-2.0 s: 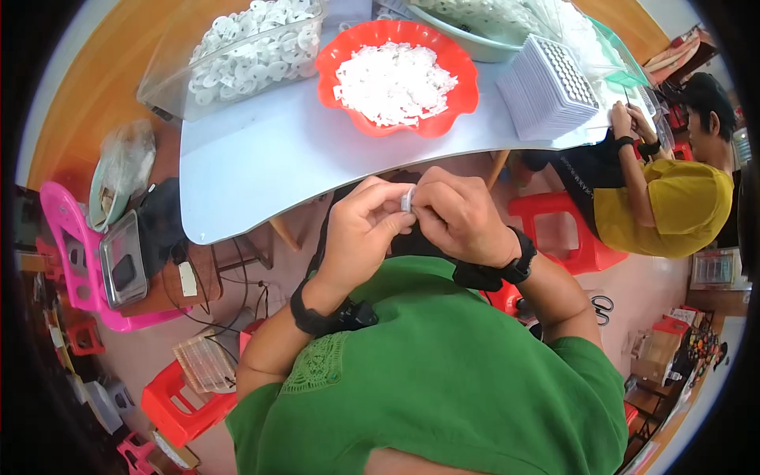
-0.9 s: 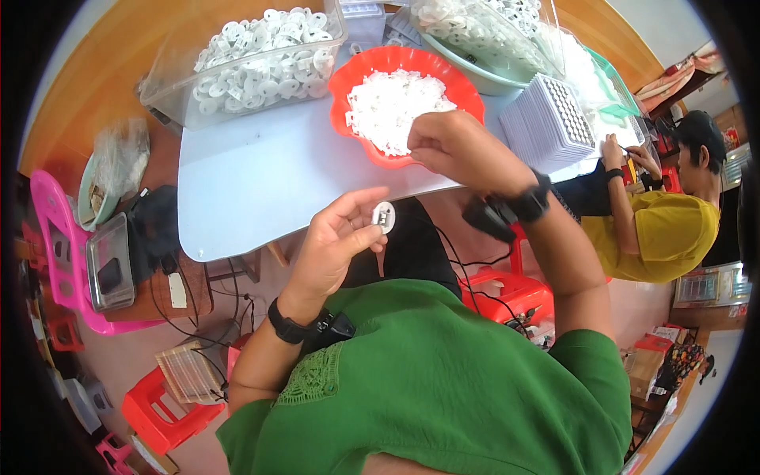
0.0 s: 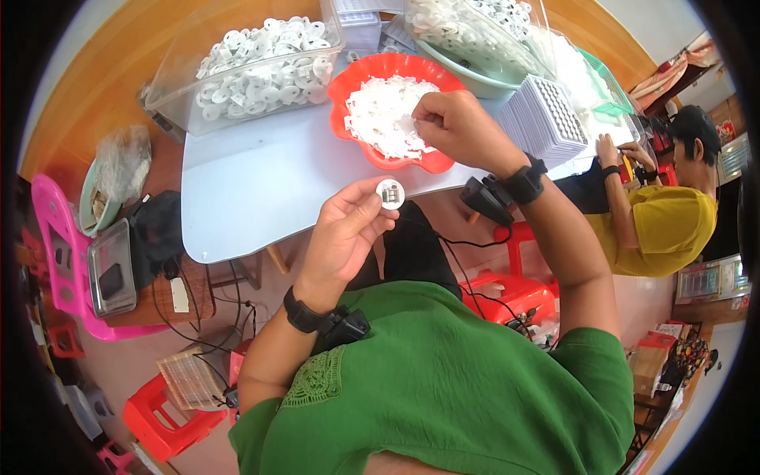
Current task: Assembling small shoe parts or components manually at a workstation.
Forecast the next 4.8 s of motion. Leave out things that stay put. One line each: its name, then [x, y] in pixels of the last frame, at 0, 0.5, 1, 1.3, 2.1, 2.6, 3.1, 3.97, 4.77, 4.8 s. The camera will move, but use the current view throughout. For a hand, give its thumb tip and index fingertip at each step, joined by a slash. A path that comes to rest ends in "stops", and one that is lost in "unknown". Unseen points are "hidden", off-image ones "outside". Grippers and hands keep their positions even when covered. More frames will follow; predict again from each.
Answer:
round white plastic housing: [389, 194] [396, 196] [406, 210] [405, 210] [402, 208] [404, 213] [405, 218] [397, 221] [401, 226] [401, 227]
small white plastic cover: [410, 122] [415, 142] [402, 195] [404, 199] [420, 201] [413, 209] [407, 216] [399, 218] stops
left hand: [375, 196]/[389, 181] [380, 198]/[394, 182] [386, 200]/[406, 189] [390, 205]/[404, 186] [389, 208]/[402, 192] [395, 217]/[405, 198] [396, 221]/[404, 202] stops
right hand: [421, 128]/[422, 127] [422, 144]/[417, 139] [426, 198]/[419, 193] [426, 208]/[417, 197] [438, 200]/[431, 193] [421, 228]/[425, 218] [415, 221]/[423, 204] [409, 224]/[412, 223] [413, 226]/[419, 229] [414, 227]/[419, 229]

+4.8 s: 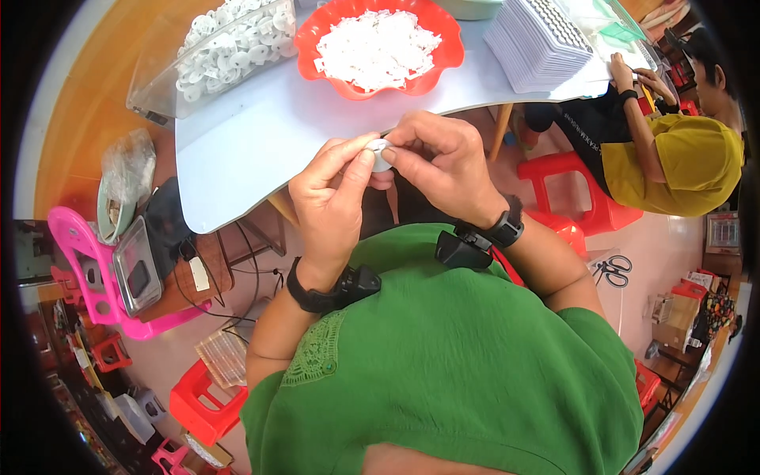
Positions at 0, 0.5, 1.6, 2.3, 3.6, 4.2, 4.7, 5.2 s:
round white plastic housing: [379, 156] [376, 160] [386, 166] [378, 163] [323, 125] hidden hidden hidden
small white plastic cover: [379, 151] [376, 156] [389, 165] [379, 159] [325, 124] hidden hidden hidden
left hand: [367, 154]/[377, 133] [367, 159]/[375, 140] [374, 170]/[389, 145] [375, 164]/[385, 145] [316, 118]/[334, 106] [230, 34]/[233, 22] [228, 46]/[234, 30] [225, 47]/[228, 34]
right hand: [392, 154]/[400, 156] [390, 156]/[400, 160] [401, 160]/[400, 157] [390, 159]/[394, 156] [397, 136]/[395, 126] outside outside outside

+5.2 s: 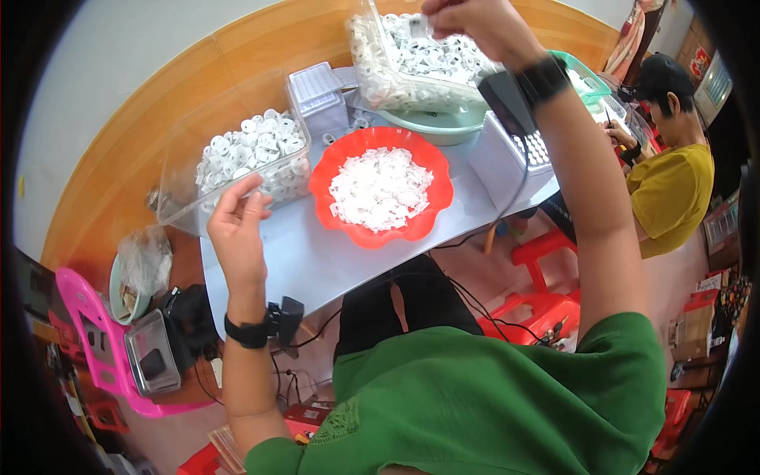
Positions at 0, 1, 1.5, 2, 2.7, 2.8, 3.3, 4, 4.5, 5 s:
round white plastic housing: [419, 26] [375, 280] [361, 275] [365, 279] [367, 280] [368, 280] [366, 282] [381, 280] stops
left hand: [256, 194]/[255, 178] [359, 281]/[375, 265] [346, 277]/[360, 263] [351, 279]/[365, 267] unknown
right hand: [432, 16]/[431, 21] [440, 191]/[438, 186] [550, 154]/[550, 152] [553, 155]/[553, 151] [557, 153]/[559, 152] [556, 153]/[558, 153] [557, 150]/[560, 151] [540, 177]/[534, 175] [403, 283]/[401, 281] [396, 279]/[394, 273]

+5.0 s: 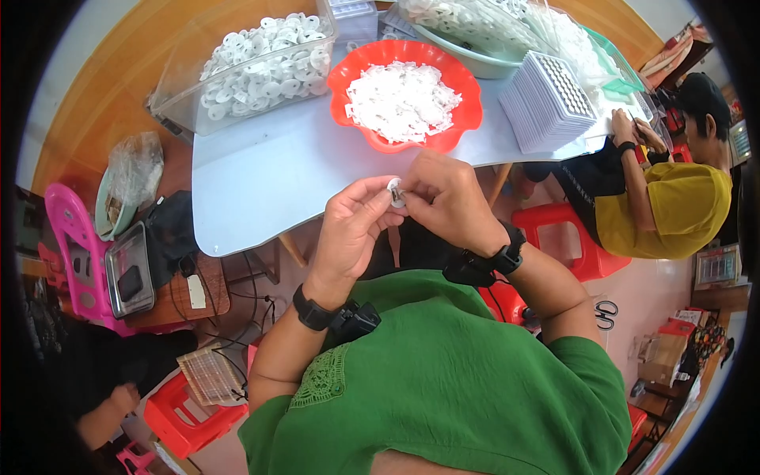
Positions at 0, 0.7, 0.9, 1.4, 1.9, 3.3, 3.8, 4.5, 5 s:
round white plastic housing: [395, 194] [398, 198] [403, 198] [383, 196] [381, 196] [370, 168] [380, 175] [388, 190] [384, 185]
silver button cell battery: [398, 194] [400, 199] [405, 199] [385, 195] [383, 195] [371, 168] hidden hidden hidden
left hand: [385, 190]/[397, 181] [386, 197]/[401, 184] [390, 197]/[404, 185] [370, 195]/[382, 178] [366, 195]/[380, 178] [355, 171]/[371, 155] [364, 177]/[380, 162] [378, 189]/[390, 175] [374, 187]/[386, 171]
right hand: [408, 195]/[408, 187] [410, 208]/[420, 202] [413, 205]/[423, 201] [571, 125]/[569, 122] [589, 108]/[591, 109] [403, 132]/[398, 115] [399, 172]/[402, 168] [404, 190]/[411, 187] [401, 188]/[409, 183]

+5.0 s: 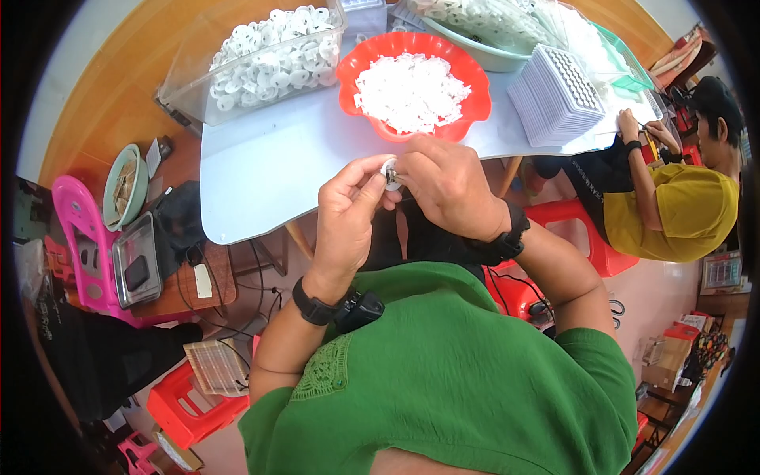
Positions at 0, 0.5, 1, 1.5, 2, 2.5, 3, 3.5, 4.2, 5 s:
round white plastic housing: [391, 173] [395, 180] [402, 179] [408, 173] [398, 179] [358, 159] [363, 161] [395, 161] [405, 174] [403, 172]
small white plastic cover: hidden hidden hidden hidden hidden hidden hidden [436, 98] [433, 145] [434, 158]
left hand: [381, 175]/[393, 159] [388, 179]/[401, 164] [387, 176]/[403, 165] [410, 182]/[413, 166] [394, 184]/[401, 169] [343, 159]/[357, 144] [348, 161]/[363, 147] [378, 159]/[395, 144] [386, 173]/[407, 159] [385, 172]/[405, 158]
right hand: [408, 176]/[416, 172] [410, 175]/[416, 168] [413, 173]/[421, 165] [418, 190]/[429, 186] [415, 186]/[416, 178] [423, 124]/[422, 116] [421, 111]/[420, 107] [440, 104]/[430, 99] [443, 140]/[430, 131] [444, 155]/[434, 151]

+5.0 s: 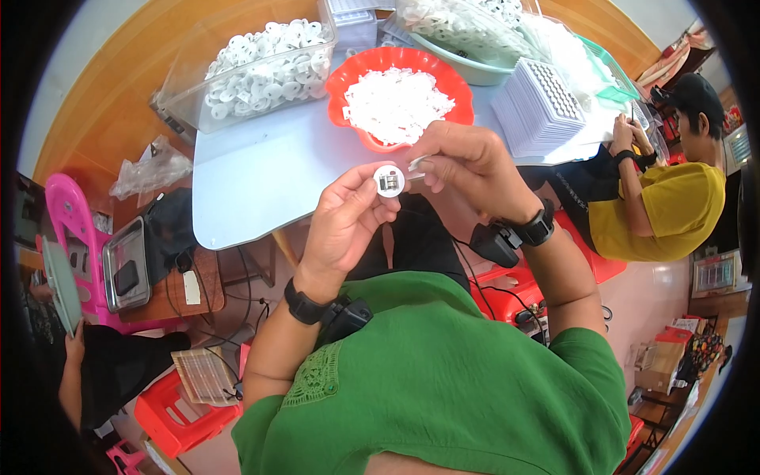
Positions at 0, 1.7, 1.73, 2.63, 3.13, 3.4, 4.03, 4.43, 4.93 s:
round white plastic housing: [388, 180] [380, 193] [379, 194] hidden hidden hidden hidden hidden hidden
small white plastic cover: [417, 166] [381, 191] [381, 192] hidden hidden hidden hidden hidden hidden
round white plastic housing: hidden hidden hidden hidden hidden hidden [514, 1] [416, 176] [414, 207]
left hand: [371, 180]/[390, 168] [378, 194]/[385, 180] [378, 195]/[384, 181] [243, 31]/[257, 30] [335, 132]/[345, 124] [324, 150]/[333, 144] [329, 163]/[341, 156] [388, 167]/[425, 168] [401, 199]/[418, 183]
right hand: [426, 164]/[417, 159] [398, 196]/[407, 189] [396, 199]/[406, 192] [462, 122]/[463, 122] [502, 16]/[505, 17] [498, 34]/[494, 27] [524, 13]/[533, 11] [438, 193]/[441, 182] [452, 222]/[450, 206]

